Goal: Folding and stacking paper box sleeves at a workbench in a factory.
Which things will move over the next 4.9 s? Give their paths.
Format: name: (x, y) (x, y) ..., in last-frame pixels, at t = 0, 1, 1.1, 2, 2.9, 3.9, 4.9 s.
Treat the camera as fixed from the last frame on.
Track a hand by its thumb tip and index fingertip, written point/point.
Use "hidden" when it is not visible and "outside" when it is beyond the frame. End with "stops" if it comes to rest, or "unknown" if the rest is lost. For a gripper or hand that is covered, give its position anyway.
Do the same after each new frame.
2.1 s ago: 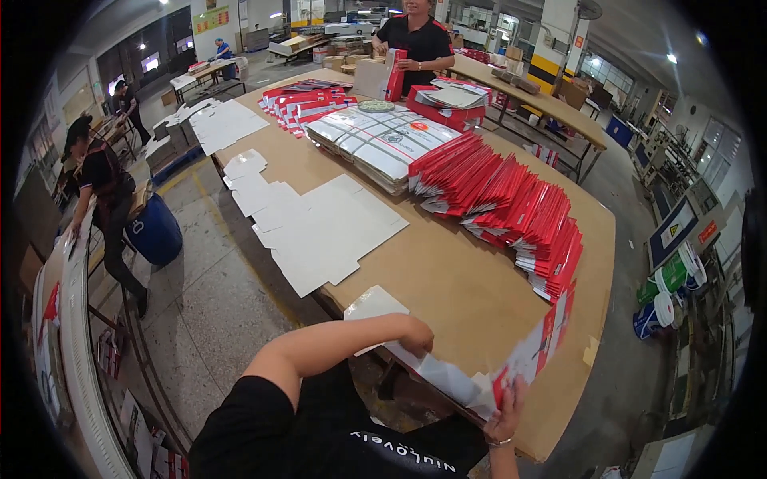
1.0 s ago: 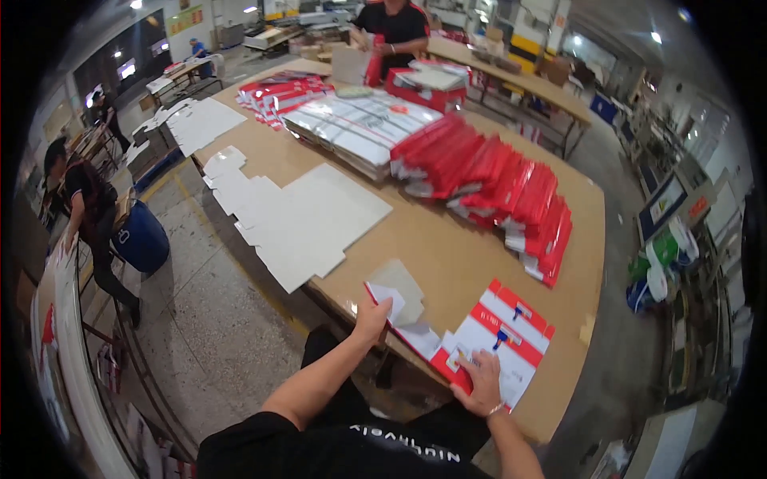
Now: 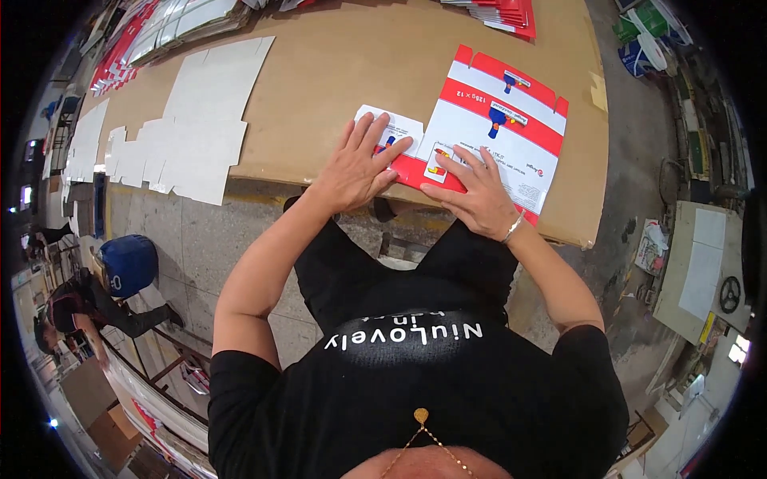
red and white paper box sleeve: (479, 138) (485, 132) (489, 128) (550, 149) (538, 14) hidden hidden
red and white paper box sleeve: (192, 129) (192, 129) (192, 129) (192, 129) (192, 129) (179, 113) (426, 147)
left hand: (394, 173)/(407, 139) (426, 134)/(426, 105) (429, 128)/(425, 99) (367, 124)/(364, 95) (379, 122)/(376, 93) (222, 160)/(219, 146) (455, 201)/(455, 183)
right hand: (446, 206)/(424, 187) (445, 200)/(434, 171) (446, 195)/(437, 165) (611, 196)/(615, 169) (549, 18)/(549, 30) (547, 166)/(541, 161) (533, 200)/(558, 181)

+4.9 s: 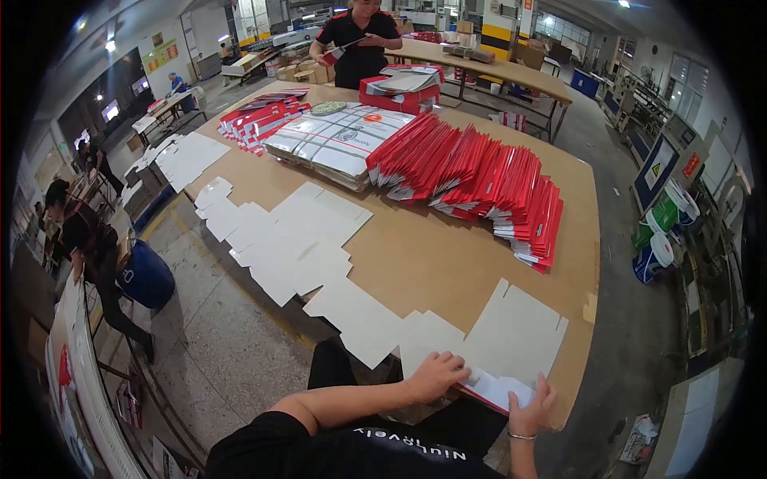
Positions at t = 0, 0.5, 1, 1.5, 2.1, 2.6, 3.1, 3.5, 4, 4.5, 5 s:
red and white paper box sleeve: (449, 341) (455, 346) (459, 362) (467, 331) (467, 333) (476, 340) (479, 334) (494, 337) (492, 338) (492, 340) (515, 325)
left hand: (457, 386)/(461, 373) (443, 369)/(458, 350) (466, 413)/(491, 398) (430, 415)/(443, 386) (392, 358)/(405, 350) (410, 358)/(413, 346) (380, 301)/(353, 272) (416, 346)/(438, 326) (425, 353)/(440, 328) (450, 327)/(450, 302) (404, 310)/(405, 287)
right hand: (519, 394)/(541, 379) (474, 392)/(475, 387) (481, 411)/(466, 418) (473, 388)/(475, 363) (466, 386)/(476, 359) (461, 387)/(470, 364) (458, 386)/(465, 358) (456, 383)/(444, 365) (450, 383)/(447, 360) (456, 385)/(453, 360) (549, 376)/(563, 352)

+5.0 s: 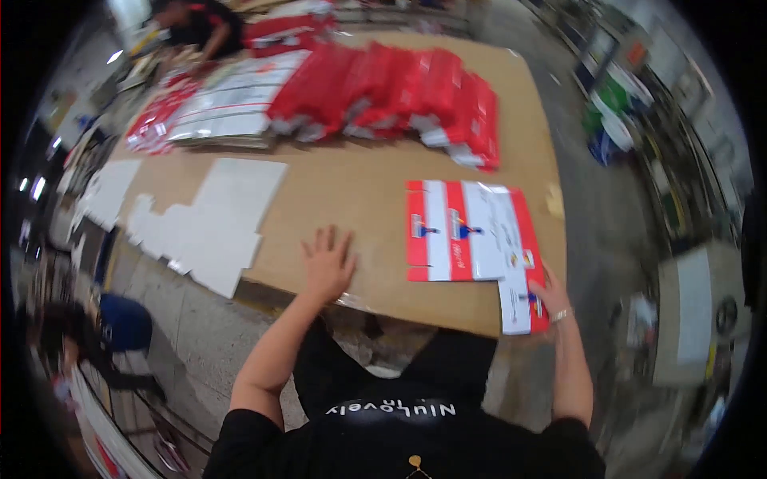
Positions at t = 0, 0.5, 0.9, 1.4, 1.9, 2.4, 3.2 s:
red and white paper box sleeve: (473, 239) (514, 171) (498, 143) hidden hidden hidden hidden
red and white paper box sleeve: (213, 225) (213, 225) (213, 225) (213, 225) (215, 222) (377, 282) (404, 284)
left hand: (350, 259)/(343, 234) (348, 266)/(344, 239) (358, 266)/(353, 240) (317, 268)/(308, 245) (237, 262)/(234, 259) (418, 335)/(422, 311) (415, 319)/(433, 295)
right hand: (526, 285)/(535, 256) (546, 197)/(552, 176) (507, 149)/(510, 154) (505, 258)/(498, 254) (497, 281)/(492, 274) (496, 334)/(498, 318) (451, 332)/(446, 319)

